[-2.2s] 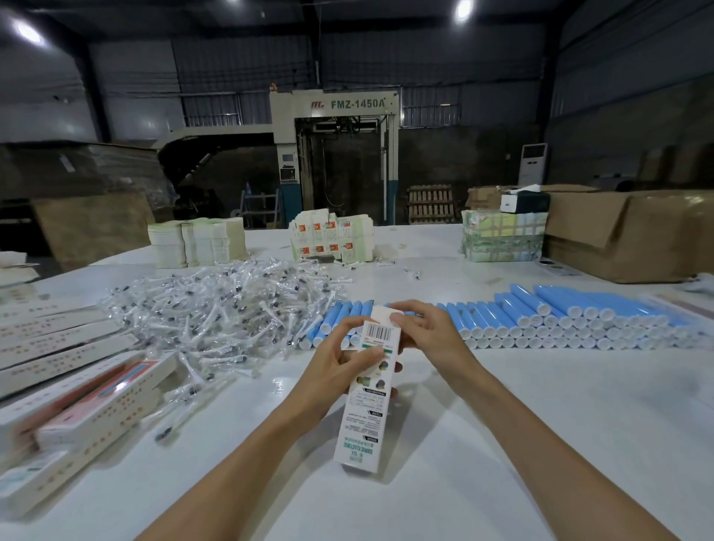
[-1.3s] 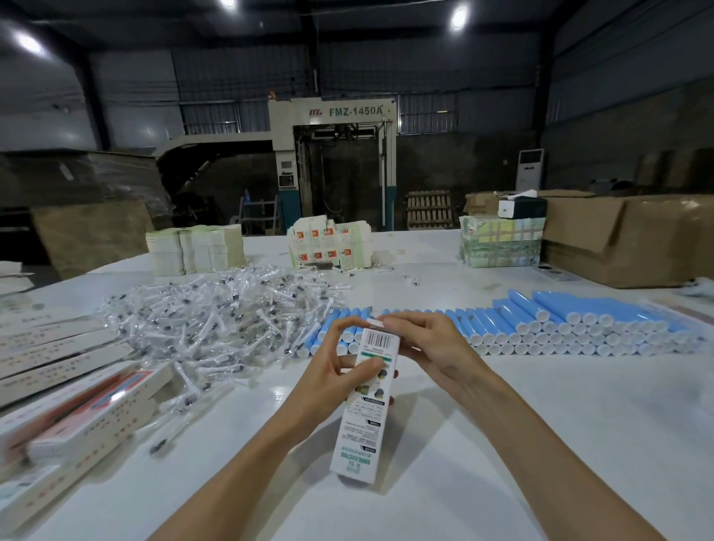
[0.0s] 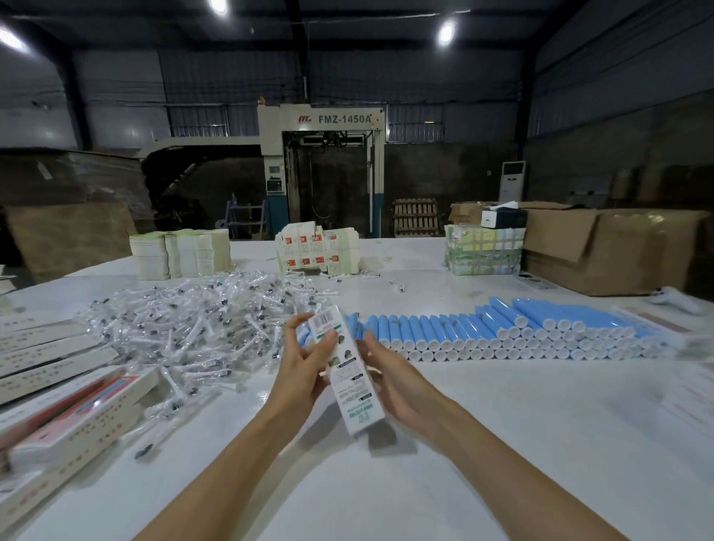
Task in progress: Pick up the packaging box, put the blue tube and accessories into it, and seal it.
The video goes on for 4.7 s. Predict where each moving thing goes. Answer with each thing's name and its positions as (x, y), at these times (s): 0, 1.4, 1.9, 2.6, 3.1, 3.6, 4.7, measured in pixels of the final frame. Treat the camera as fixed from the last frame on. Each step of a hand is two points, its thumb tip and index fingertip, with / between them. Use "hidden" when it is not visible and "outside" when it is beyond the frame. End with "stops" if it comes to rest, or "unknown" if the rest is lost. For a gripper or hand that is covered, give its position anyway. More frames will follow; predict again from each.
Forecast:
white and pink packaging box: (346, 369) outside outside hidden hidden hidden hidden
white and pink packaging box: (87, 421) (87, 421) (87, 421) (87, 421) (95, 421) (220, 366) (290, 353)
left hand: (337, 335)/(319, 320) (367, 395)/(375, 389) (358, 391)/(373, 395) (158, 378)/(125, 367) (127, 388)/(119, 371) (217, 321)/(231, 342) (308, 337)/(311, 336)
right hand: (362, 331)/(338, 349) outside (453, 324)/(456, 341) (348, 376)/(348, 391) (348, 376)/(345, 387) (346, 376)/(344, 386) (386, 366)/(370, 349)

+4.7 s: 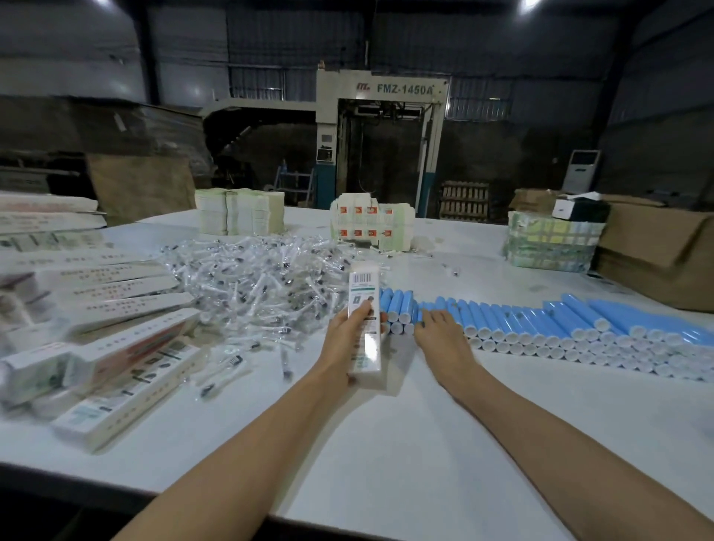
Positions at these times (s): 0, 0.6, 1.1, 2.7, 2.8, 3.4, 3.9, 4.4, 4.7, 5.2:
white and pink packaging box: (365, 321) (401, 342) (422, 360) hidden (397, 355) (420, 354) (402, 342) (411, 348) (407, 361) (412, 376)
blue tube: (428, 312) (494, 277) (474, 262) hidden hidden hidden hidden hidden hidden hidden
plastic-wrapped brush head: hidden hidden hidden (334, 274) (417, 261) (447, 276) hidden hidden hidden hidden
left hand: (372, 308)/(374, 307) (412, 328)/(407, 322) (434, 347)/(431, 337) unknown
right hand: (442, 349)/(427, 330) (474, 295)/(486, 269) (461, 272)/(504, 230) (330, 293)/(326, 255) (408, 266)/(429, 227) (443, 276)/(446, 265) (436, 283)/(441, 266) (419, 306)/(423, 285) (415, 312)/(413, 301) (432, 303)/(427, 301)

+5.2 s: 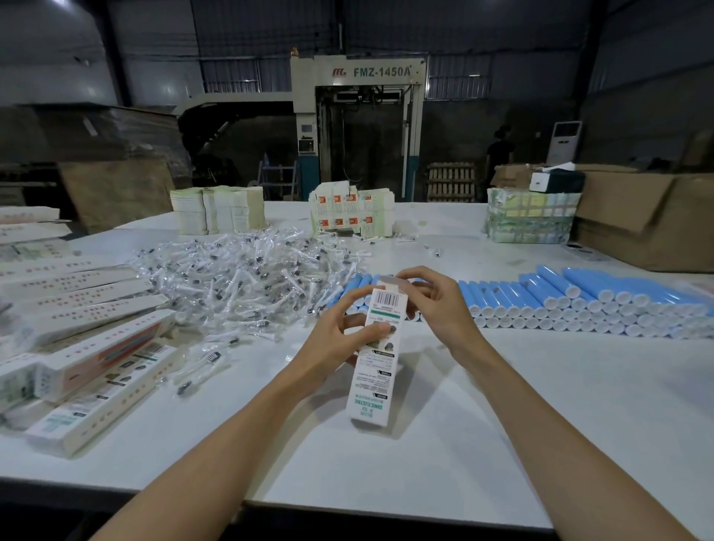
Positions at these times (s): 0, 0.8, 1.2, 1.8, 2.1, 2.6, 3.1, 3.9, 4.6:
white and pink packaging box: (378, 355) (376, 353) (372, 347) (374, 338) (372, 330) (663, 315) outside outside hidden
white and pink packaging box: (106, 354) (106, 354) (106, 354) (106, 354) (106, 354) (106, 354) (106, 354) (106, 354) (86, 372)
left hand: (389, 322)/(379, 286) (390, 322)/(369, 276) (384, 316)/(369, 275) (374, 311)/(356, 286) (362, 306)/(338, 284) (381, 343)/(394, 319) (380, 346)/(396, 331) (377, 336)/(386, 327) (171, 311)/(159, 297)
right hand: (400, 283)/(395, 282) (396, 288)/(388, 287) (395, 287)/(386, 289) (383, 297)/(375, 294) (375, 304)/(354, 325) (642, 311)/(658, 305) outside (423, 296)/(417, 304) (392, 318)/(387, 323)

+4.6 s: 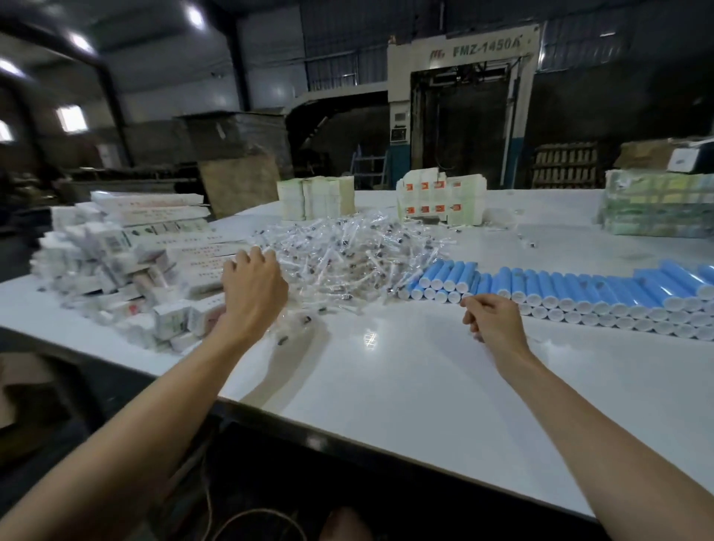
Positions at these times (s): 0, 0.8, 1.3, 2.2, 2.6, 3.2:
white and pink packaging box: (221, 310) (323, 270) (487, 268) (381, 268) (375, 263) (379, 282)
blue tube: hidden hidden hidden (476, 279) (456, 284) (494, 242)
left hand: (275, 277)/(266, 266) (319, 269)/(316, 268) (454, 315)/(434, 271) (406, 270)/(409, 273) (415, 272)/(419, 272) (437, 286)/(438, 282)
right hand: (469, 302)/(462, 307) (466, 302)/(457, 308) (446, 272)/(452, 275) (475, 280)/(477, 267) (460, 275)/(462, 266) (484, 250)/(522, 229)

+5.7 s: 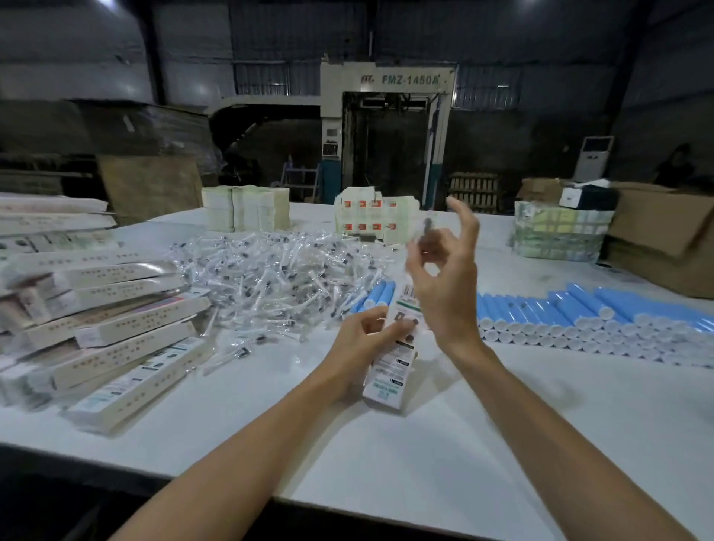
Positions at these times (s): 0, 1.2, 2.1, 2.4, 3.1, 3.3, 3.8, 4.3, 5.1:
white and pink packaging box: (397, 348) (401, 338) (414, 374) (414, 376) (416, 379) (415, 378) (409, 378) (413, 388) (388, 387)
left hand: (410, 321)/(409, 323) (409, 313)/(382, 262) (427, 344)/(416, 301) (427, 347)/(410, 300) (433, 349)/(424, 298) (434, 347)/(424, 298) (415, 312)/(411, 304) (422, 321)/(418, 306) (413, 318)/(407, 314)
right hand: (410, 243)/(436, 208) (424, 282)/(428, 266) (439, 304)/(432, 299) (441, 296)/(429, 305) (432, 310)/(430, 306) (436, 307)/(432, 308) (420, 311)/(419, 308) (424, 319)/(418, 321) (418, 321)/(413, 318)

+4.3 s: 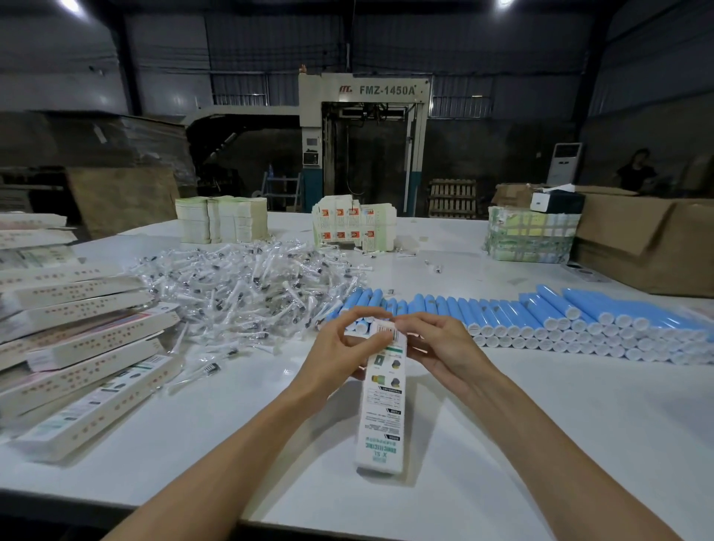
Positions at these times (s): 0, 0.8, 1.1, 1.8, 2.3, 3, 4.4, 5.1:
white and pink packaging box: (384, 397) (359, 398) (377, 373) (555, 357) outside outside hidden hidden
white and pink packaging box: (106, 339) (106, 339) (106, 339) hidden hidden hidden (111, 339) (269, 307)
left hand: (391, 330)/(387, 314) (382, 327)/(377, 322) (370, 314)/(363, 311) (433, 362)/(438, 340) (418, 373)/(436, 372) (421, 376)/(442, 382) (158, 339)/(124, 317) (266, 279)/(270, 282)
right hand: (394, 327)/(389, 330) (387, 330)/(383, 326) (388, 312)/(378, 316) (553, 339)/(544, 336) outside outside (400, 335)/(391, 342) (397, 337)/(388, 344)

